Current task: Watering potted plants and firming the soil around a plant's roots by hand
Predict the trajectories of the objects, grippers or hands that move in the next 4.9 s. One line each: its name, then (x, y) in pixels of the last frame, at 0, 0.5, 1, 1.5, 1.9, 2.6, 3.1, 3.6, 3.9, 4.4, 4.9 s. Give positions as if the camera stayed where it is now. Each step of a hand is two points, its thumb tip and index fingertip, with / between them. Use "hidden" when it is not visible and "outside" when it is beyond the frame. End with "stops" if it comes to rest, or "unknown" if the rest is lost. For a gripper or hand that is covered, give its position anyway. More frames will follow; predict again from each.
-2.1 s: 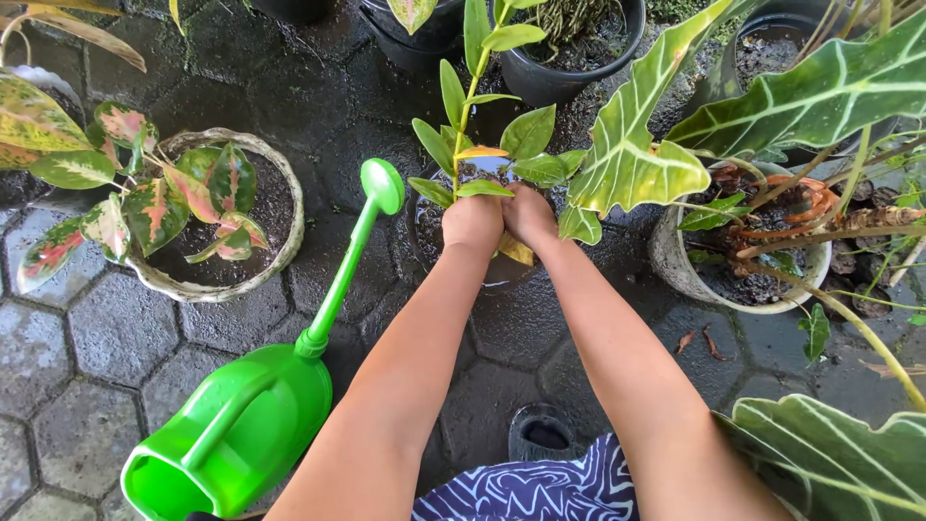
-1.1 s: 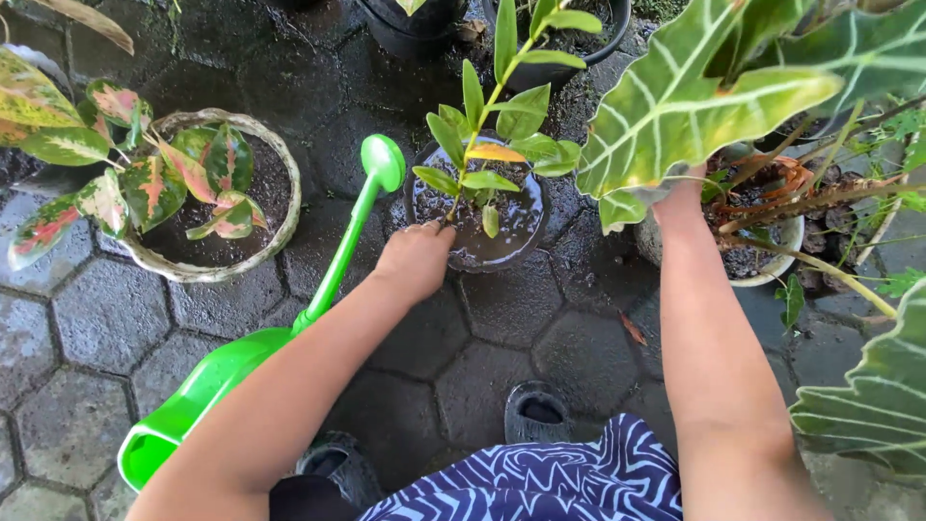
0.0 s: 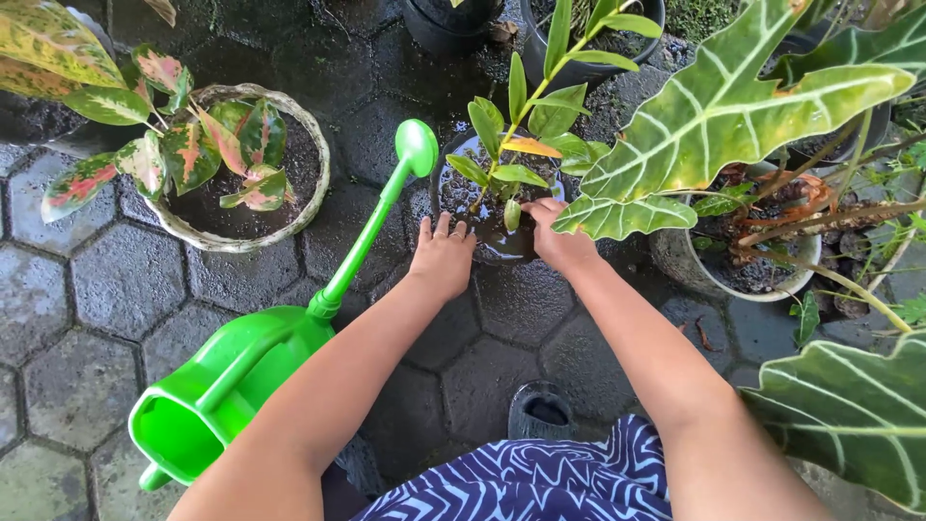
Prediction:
left hand: (458, 256)/(473, 235) (452, 244)/(463, 225) (447, 243)/(459, 224) (450, 240)/(461, 223) (449, 238)/(459, 220) (440, 231)/(449, 212) (438, 232)/(450, 215) (447, 232)/(455, 219) (446, 230)/(453, 214) (445, 229)/(454, 211) (442, 222)/(444, 186)
right hand: (541, 221)/(521, 202) (540, 217)/(524, 195) (535, 209)/(521, 195) (547, 225)/(530, 210) (499, 238)/(477, 218) (467, 241)/(467, 231) (467, 244)/(469, 241) (481, 247)/(471, 241) (478, 247)/(463, 232) (483, 228)/(486, 204) (454, 225)/(439, 190)

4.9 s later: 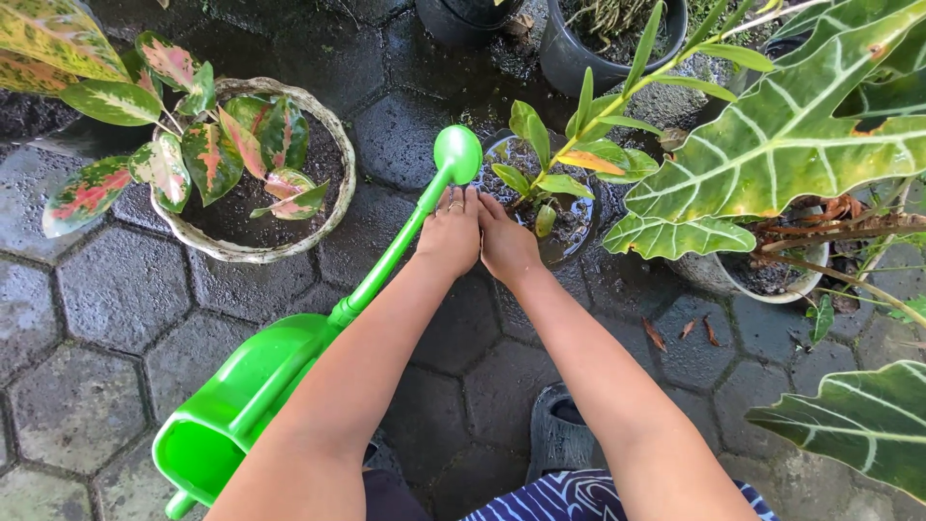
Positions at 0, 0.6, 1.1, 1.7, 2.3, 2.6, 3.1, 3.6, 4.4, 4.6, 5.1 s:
left hand: (469, 227)/(469, 189) (467, 235)/(470, 201) (464, 236)/(473, 208) (468, 239)/(480, 221) (460, 239)/(471, 210) (458, 243)/(466, 210) (466, 244)/(478, 226) (467, 243)/(477, 224) (473, 237)/(473, 224) stops
right hand: (488, 232)/(473, 196) (482, 236)/(482, 233) (502, 252)/(499, 247) (513, 257)/(515, 254) (518, 259)/(524, 255) (505, 254)/(494, 246) (546, 257)/(541, 258) (542, 263)/(540, 260) (541, 259)/(573, 237) (543, 258)/(569, 241) (542, 257)/(561, 243)

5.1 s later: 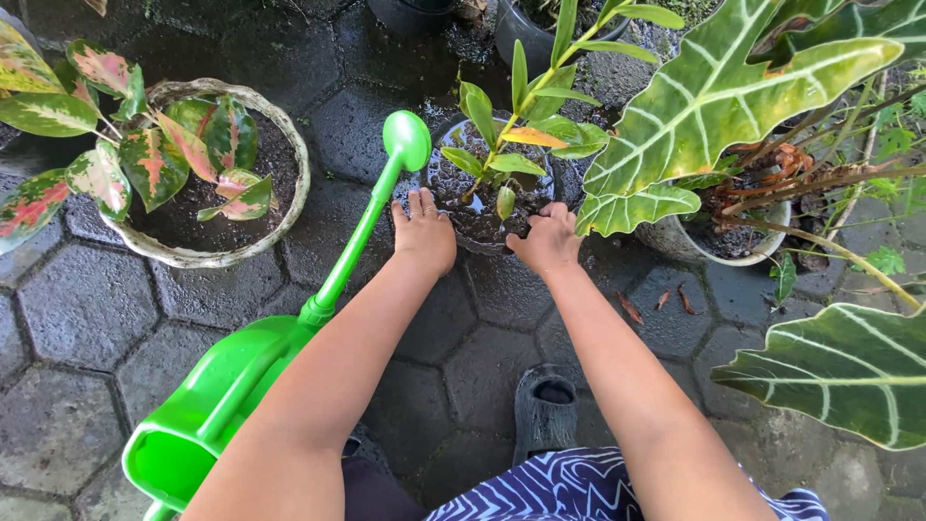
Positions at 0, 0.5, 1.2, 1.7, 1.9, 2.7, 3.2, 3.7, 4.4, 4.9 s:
left hand: (439, 226)/(439, 214) (439, 227)/(438, 213) (434, 225)/(440, 208) (432, 224)/(437, 207) (433, 224)/(437, 208) (426, 253)/(437, 218) (430, 256)/(438, 223) (433, 245)/(440, 215) stops
right hand: (510, 241)/(529, 226) (507, 241)/(525, 226) (536, 216)/(546, 195) (541, 200)/(546, 182) (546, 202)/(550, 184) (553, 151)/(550, 137) (564, 152)/(560, 142) (561, 99)/(555, 116) (560, 116)/(550, 130) (548, 173)/(547, 174)

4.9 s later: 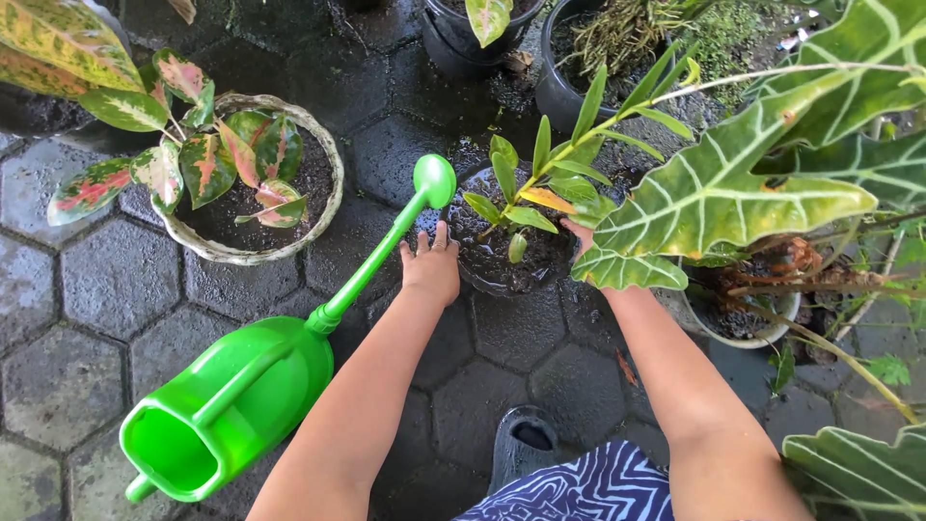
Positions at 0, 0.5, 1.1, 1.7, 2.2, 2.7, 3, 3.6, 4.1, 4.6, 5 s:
left hand: (443, 271)/(455, 244) (441, 270)/(456, 245) (440, 252)/(451, 234) (470, 199)/(482, 187) (467, 202)/(470, 197) (468, 192)/(483, 178) (481, 182)/(491, 173) (480, 176)/(485, 171) (497, 174)/(509, 164) (470, 183)/(493, 160) (456, 226)/(463, 216)
right hand: (563, 221)/(563, 221) (524, 274)/(532, 263) (527, 273)/(529, 266) (486, 276)/(479, 262) (484, 275)/(476, 254) (484, 276)/(474, 251) (484, 277)/(474, 250) (484, 278)/(473, 250) (483, 279)/(473, 250) (484, 277)/(474, 249) (467, 273)/(459, 251)

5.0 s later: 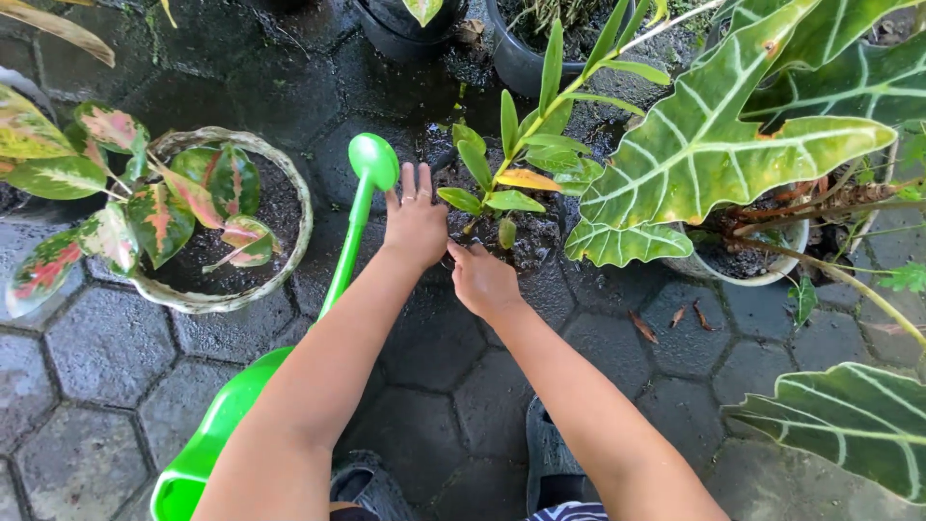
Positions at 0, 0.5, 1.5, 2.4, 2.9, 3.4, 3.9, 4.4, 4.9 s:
left hand: (438, 220)/(444, 208) (450, 220)/(474, 207) (441, 224)/(469, 204) (430, 220)/(438, 206) (473, 280)/(479, 262) (465, 281)/(473, 256) (438, 229)/(447, 213) (467, 201)/(471, 169) (450, 200)/(461, 170)
right hand: (460, 266)/(448, 244) (482, 249)/(480, 218) (482, 246)/(480, 217) (488, 285)/(483, 253) (547, 274)/(539, 255) (531, 242)/(532, 224) (529, 213)/(524, 203) (514, 186)/(502, 181) (514, 210)/(509, 195)

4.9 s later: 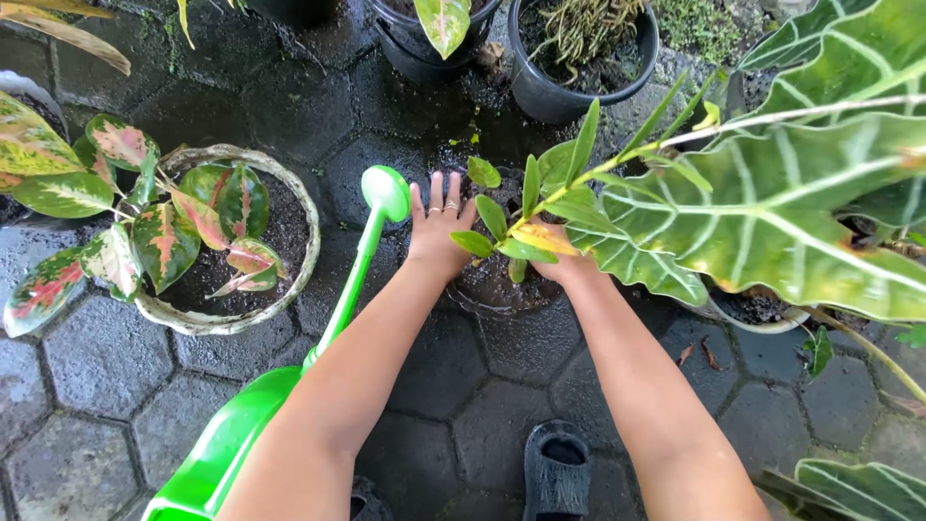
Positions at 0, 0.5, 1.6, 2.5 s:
left hand: (462, 235)/(474, 204) (457, 297)/(461, 269) (452, 332)/(462, 291) (391, 402)/(387, 408)
right hand: (525, 241)/(520, 224) (550, 282)/(541, 263) (500, 318)/(479, 284) (408, 351)/(393, 311)

